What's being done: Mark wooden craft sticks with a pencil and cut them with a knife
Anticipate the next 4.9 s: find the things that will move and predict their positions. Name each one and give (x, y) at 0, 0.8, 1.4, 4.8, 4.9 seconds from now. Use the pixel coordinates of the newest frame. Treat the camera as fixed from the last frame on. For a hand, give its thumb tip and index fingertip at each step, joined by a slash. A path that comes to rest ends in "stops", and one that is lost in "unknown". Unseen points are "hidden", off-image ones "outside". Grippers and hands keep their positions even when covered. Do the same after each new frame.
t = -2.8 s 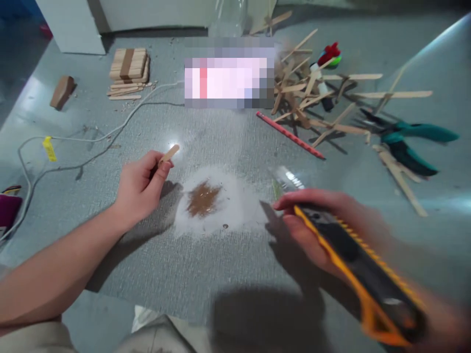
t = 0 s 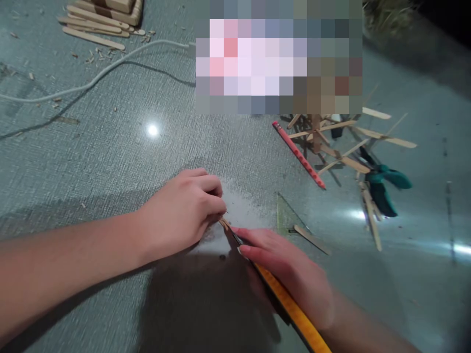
wooden craft stick: (224, 224) (224, 224) (224, 224) (231, 217) (231, 218)
right hand: (247, 264)/(238, 245) (247, 260)/(235, 244) (248, 261)/(238, 235) (250, 254)/(243, 248) unknown

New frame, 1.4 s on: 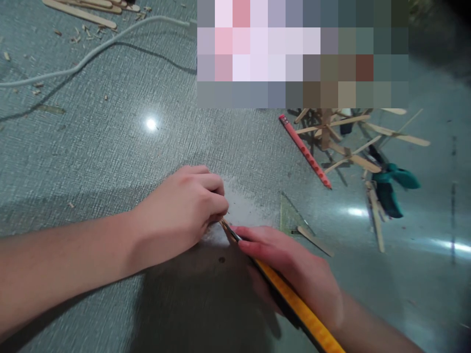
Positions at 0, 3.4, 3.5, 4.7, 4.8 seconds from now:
wooden craft stick: (224, 226) (232, 218) (231, 219) (237, 213) (236, 213)
yellow and black utility knife: (283, 289) (282, 293) (282, 293) (274, 294) (275, 295)
right hand: (249, 265)/(240, 240) (251, 258)/(245, 253) unknown

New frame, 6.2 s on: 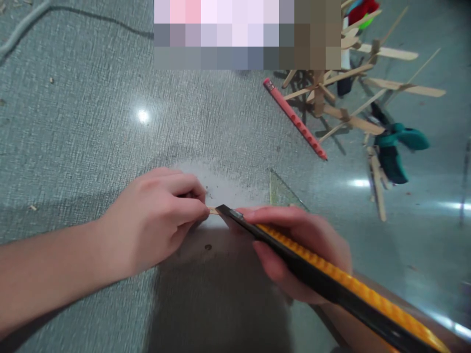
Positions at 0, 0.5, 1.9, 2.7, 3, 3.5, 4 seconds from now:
yellow and black utility knife: (316, 270) (303, 272) (313, 276) (308, 270) (310, 271) (337, 222) (370, 255)
left hand: (195, 206)/(200, 227) (192, 209)/(197, 226) (191, 201)/(196, 218) (198, 200)/(198, 218) (199, 200)/(200, 216) (190, 201)/(201, 216) (199, 208)/(213, 216)
right hand: (254, 238)/(242, 222) (249, 245)/(234, 228) (244, 242)/(228, 235) (250, 241)/(235, 226) (247, 238)/(234, 226) (261, 211)/(248, 205) (283, 223)/(269, 205)

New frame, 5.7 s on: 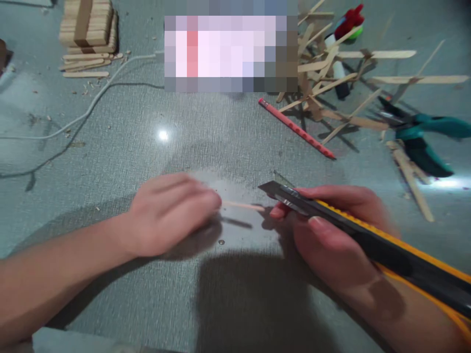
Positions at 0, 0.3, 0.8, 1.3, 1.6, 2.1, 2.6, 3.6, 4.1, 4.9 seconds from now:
wooden craft stick: (232, 205) (226, 229) (198, 171) (221, 201) (222, 204) (221, 204) (220, 218) (219, 222) stops
yellow and black utility knife: (361, 237) (384, 233) (359, 235) (341, 236) (308, 248) (280, 245) (285, 258) (275, 263) (267, 260) (265, 268)
left hand: (210, 212)/(212, 216) (204, 261)/(205, 284) (189, 190)/(187, 202) (219, 223)/(219, 219) (212, 217)/(215, 212) (214, 219)/(209, 224) (215, 218)/(236, 206) (217, 229)/(241, 210) (219, 229)/(242, 210) (220, 228)/(243, 210)
right hand: (303, 214)/(304, 196) (322, 208)/(328, 189) unknown

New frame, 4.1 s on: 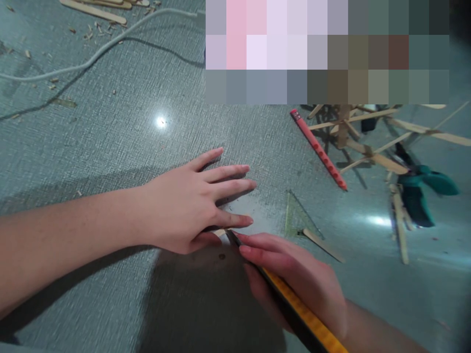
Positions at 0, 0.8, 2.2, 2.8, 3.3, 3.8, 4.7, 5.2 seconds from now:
wooden craft stick: (222, 232) (221, 232) (222, 231) (222, 231) (222, 231) (224, 228) (227, 222) (225, 222)
yellow and black utility knife: (286, 294) (279, 302) (281, 303) (283, 301) (290, 303) (301, 303) (329, 300) (321, 293)
left hand: (221, 239)/(250, 224) (222, 238)/(250, 223) (223, 238)/(249, 223) (221, 239)/(250, 223) (222, 241)/(252, 220) (224, 242)/(251, 211) (230, 217)/(216, 222) (230, 217)/(216, 223)
right hand: (251, 257)/(237, 258) (244, 261)/(231, 258) (248, 262)/(235, 260) (248, 259)/(237, 258) (252, 258)/(240, 255) (253, 256)/(244, 255) (256, 248)/(248, 248) (255, 248)/(244, 243)

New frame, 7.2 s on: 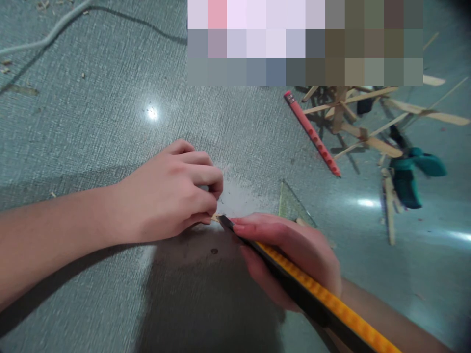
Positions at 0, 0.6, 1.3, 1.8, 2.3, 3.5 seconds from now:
wooden craft stick: (216, 218) (216, 218) (220, 219) (223, 225) hidden (231, 239)
yellow and black utility knife: (302, 281) (302, 281) (348, 283) (384, 278) (421, 272) (377, 292)
left hand: (217, 212)/(205, 219) (216, 212)/(205, 219) (215, 206)/(207, 212) (216, 218)/(209, 224) (231, 329)/(223, 338) (219, 240)/(218, 237)
right hand: (245, 243)/(231, 239) (245, 242)/(231, 240) (271, 241)/(265, 233) unknown

